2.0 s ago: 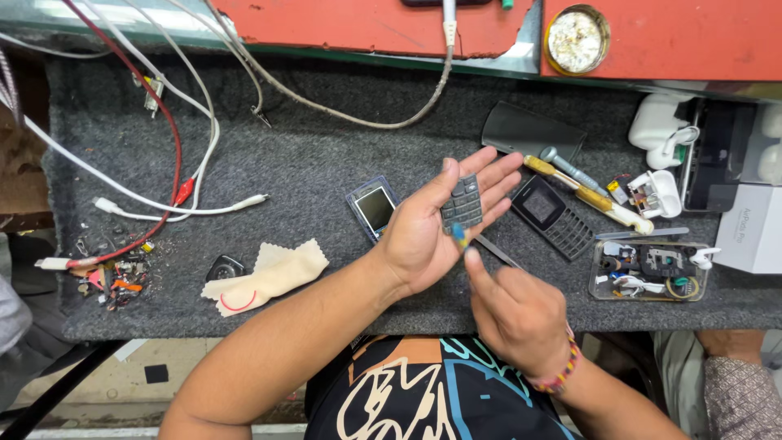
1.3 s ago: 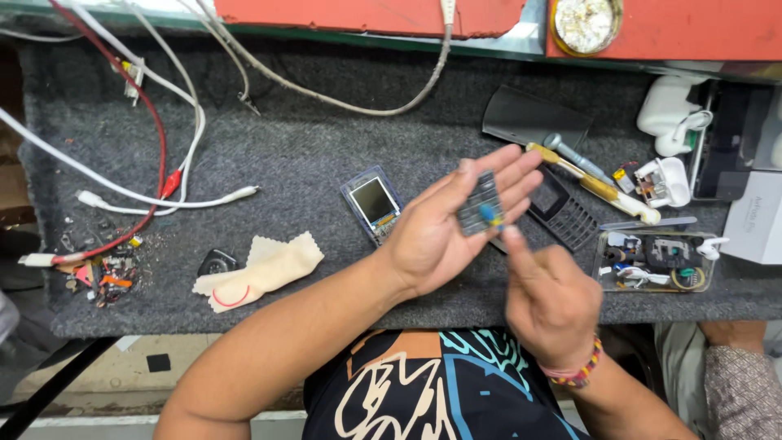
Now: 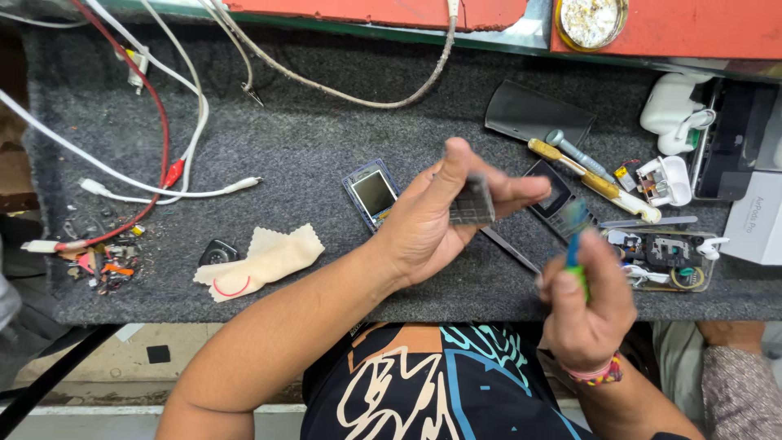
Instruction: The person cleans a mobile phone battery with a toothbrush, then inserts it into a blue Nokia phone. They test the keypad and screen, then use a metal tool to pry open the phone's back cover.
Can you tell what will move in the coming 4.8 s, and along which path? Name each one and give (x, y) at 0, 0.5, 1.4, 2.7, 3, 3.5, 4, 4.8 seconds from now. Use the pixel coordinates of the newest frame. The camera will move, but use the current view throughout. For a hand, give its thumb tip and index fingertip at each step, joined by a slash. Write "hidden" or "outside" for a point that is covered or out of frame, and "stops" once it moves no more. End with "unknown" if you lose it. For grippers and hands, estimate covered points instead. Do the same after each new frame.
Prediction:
grey rubber phone keypad: (473, 200) (474, 210) (474, 207) (495, 206) (535, 207) (541, 230) (530, 213) (503, 195)
blue and green toothbrush: (574, 259) (502, 229) (490, 214) (528, 237) (582, 187) (567, 201) (581, 231) (533, 230)
left hand: (453, 143)/(496, 183) (454, 147)/(524, 202) (471, 188)/(531, 133) (485, 169)/(541, 165) (521, 206)/(534, 170) (527, 245)/(555, 187) (519, 221)/(532, 197) (502, 204)/(514, 182)
right hand: (560, 273)/(579, 233) (478, 231)/(502, 210) (491, 233)/(490, 209) (514, 232)/(520, 213) (569, 200)/(550, 202) (569, 219)/(527, 215) (546, 238)/(550, 217) (537, 241)/(543, 213)

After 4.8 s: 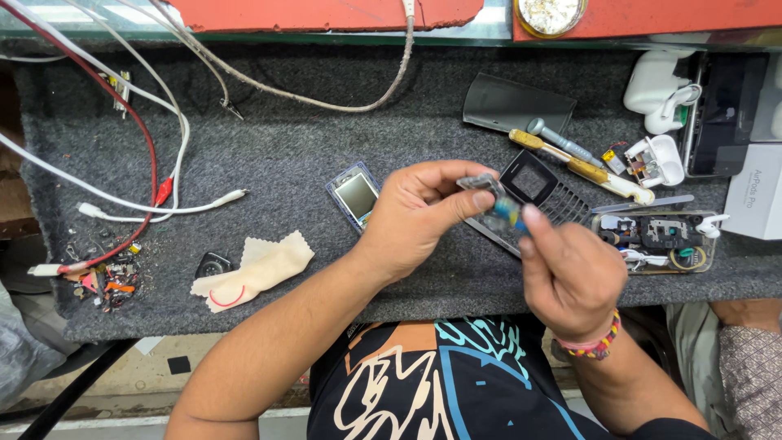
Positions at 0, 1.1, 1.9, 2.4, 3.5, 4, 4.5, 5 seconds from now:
grey rubber phone keypad: (484, 189) (490, 203) (497, 200) (486, 211) (498, 205) (501, 216) (504, 229) (502, 228)
blue and green toothbrush: (518, 222) (592, 234) (550, 214) (505, 262) (544, 231) (545, 227) (498, 203) (524, 224)
left hand: (483, 199)/(495, 175) (488, 210)/(499, 182) (484, 202)/(500, 175) (479, 199)/(498, 177) (496, 221)/(517, 175) (495, 229)/(505, 197) (498, 242)/(501, 224) (502, 255)/(503, 239)
right hand: (523, 234)/(525, 205) (564, 253)/(568, 218) (554, 224)/(553, 201) (528, 264)/(519, 251) (514, 241)/(541, 219) (526, 237)/(525, 218) (531, 233)/(500, 234) (513, 232)/(511, 232)

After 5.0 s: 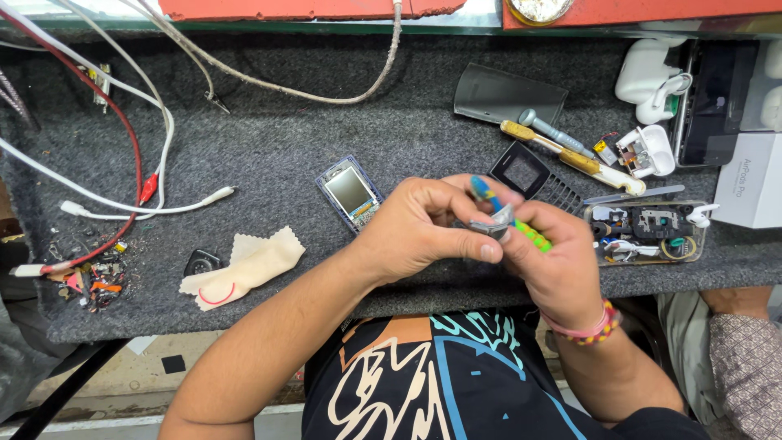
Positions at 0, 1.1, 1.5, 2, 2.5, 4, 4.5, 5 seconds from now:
grey rubber phone keypad: (492, 224) (486, 232) (485, 223) (477, 220) (507, 236) (377, 241) (392, 252) (393, 255)
blue and green toothbrush: (514, 219) (522, 247) (507, 266) (478, 289) (460, 261) stops
blue Nokia phone body: (352, 194) (352, 194) (352, 194) (352, 194) (352, 194) (368, 215) (387, 221) (385, 224)
left hand: (492, 250)/(493, 234) (488, 230)/(498, 212) (483, 218)/(492, 203) (472, 208)/(482, 192) (496, 238)/(512, 222) (368, 246)/(347, 199) (372, 261)/(359, 204) (376, 259)/(367, 204)
right hand: (504, 226)/(502, 227) (511, 248)/(516, 232) (505, 273)/(504, 258) (486, 294)/(486, 274) (499, 254)/(514, 231) (392, 240)/(394, 214) (413, 241)/(416, 207) (412, 252)/(411, 212)

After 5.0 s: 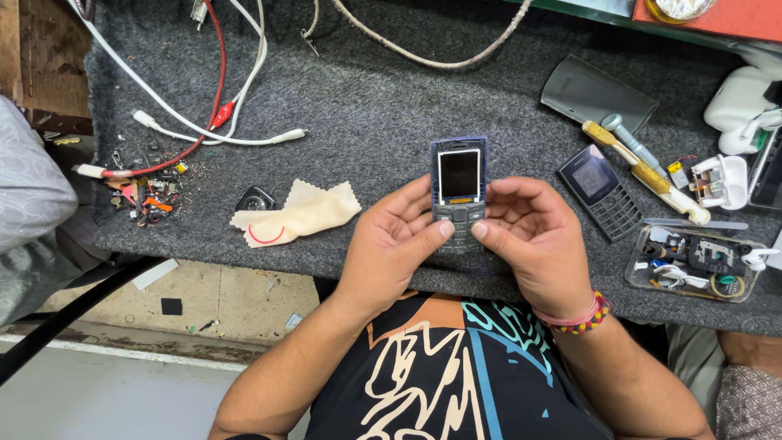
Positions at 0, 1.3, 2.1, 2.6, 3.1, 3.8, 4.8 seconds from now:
grey rubber phone keypad: (461, 227) (480, 238) (505, 241) (502, 241) hidden hidden (490, 271)
blue Nokia phone body: (459, 194) (475, 204) (497, 211) (493, 209) (528, 232) (524, 246) (499, 244)
dark phone front cover: (600, 192) (596, 195) (494, 214) (490, 213) (520, 249) (516, 261) (491, 252)
left hand: (448, 226)/(445, 170) (439, 184)/(488, 170) (460, 199)/(506, 180) (468, 204)/(504, 182) (501, 253)/(521, 224) (495, 261)/(515, 228) (479, 230)/(495, 202)
right hand: (480, 229)/(489, 188) (590, 221)/(615, 180) (480, 246)/(513, 193) (480, 252)/(513, 200) (538, 249)/(543, 213) (533, 263)/(539, 234) (519, 246)/(516, 233)

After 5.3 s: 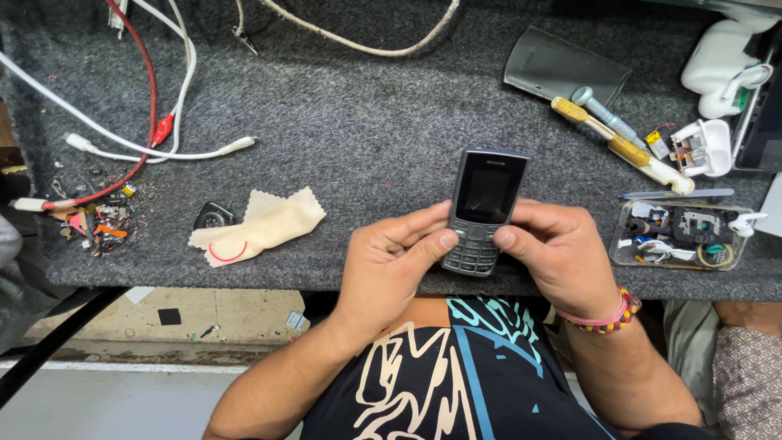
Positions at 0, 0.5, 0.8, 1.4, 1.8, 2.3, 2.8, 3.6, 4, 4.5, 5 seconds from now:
grey rubber phone keypad: (472, 249) (474, 237) (478, 212) (470, 207) hidden hidden hidden hidden hidden hidden (502, 218)
blue Nokia phone body: (483, 213) (484, 202) (490, 174) (480, 168) (434, 199) (415, 205) (475, 227) (454, 220) (460, 224) (461, 224) (486, 210)
dark phone front cover: (483, 214) (484, 202) (490, 174) (480, 168) (430, 204) (412, 210) hidden hidden hidden hidden (486, 216)
left hand: (449, 238)/(455, 203) (453, 241)/(454, 198) (453, 243)/(457, 198) (448, 232)/(450, 191) (456, 250)/(436, 168) (448, 241)/(434, 190) (464, 259)/(455, 199) (465, 262)/(464, 239) (465, 251)/(469, 224) (468, 256)/(475, 235) (463, 230)/(462, 194)
right hand: (499, 233)/(489, 214) (509, 220)/(492, 207) (498, 232)/(487, 206) (479, 243)/(472, 200) (478, 252)/(485, 212) (464, 247)/(474, 222) (493, 250)/(506, 219) (473, 265)/(486, 236) (483, 251)/(490, 221) (492, 254)/(495, 231) (545, 219)/(539, 193)

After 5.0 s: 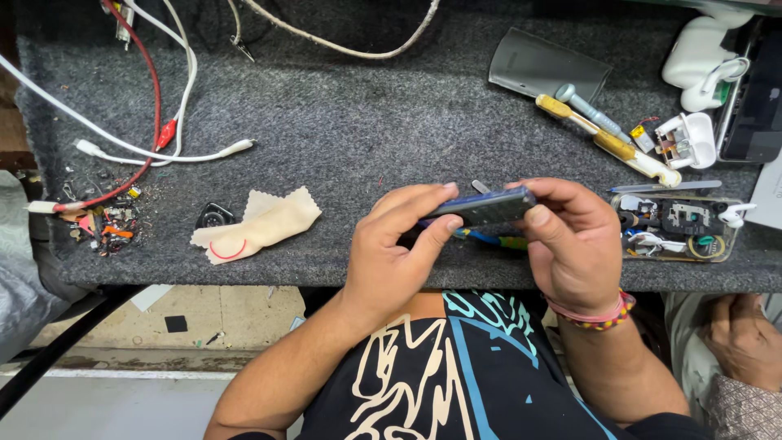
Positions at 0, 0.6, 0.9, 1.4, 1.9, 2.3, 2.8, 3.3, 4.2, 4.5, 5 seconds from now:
grey rubber phone keypad: (492, 213) (500, 230) (501, 236) (502, 229) (484, 217) (489, 221) (479, 213) (510, 176) (504, 149) stops
blue Nokia phone body: (477, 205) (469, 215) (476, 227) (475, 232) (457, 224) (458, 227) (453, 194) (517, 139) (511, 109) stops
dark phone front cover: (477, 211) (469, 224) (476, 235) (476, 235) (457, 224) (459, 221) (453, 194) (519, 139) (511, 110) stops
left hand: (453, 225)/(452, 189) (421, 214)/(428, 180) (447, 237)/(457, 216) (460, 242)/(468, 214) (431, 204)/(450, 194) (395, 196)/(433, 206) (423, 195)/(438, 164) (494, 132)/(507, 91) (491, 141)/(519, 75) (489, 141)/(516, 75) (488, 143)/(512, 69)
right hand: (535, 213)/(530, 187) (538, 231)/(530, 210) (543, 237)/(535, 211) (539, 217)/(525, 205) (521, 236)/(521, 181) (506, 235)/(507, 211) (495, 235)/(504, 222) (524, 175)/(509, 129) (519, 141)/(502, 100) (518, 139)/(499, 102) (523, 145)/(498, 111)

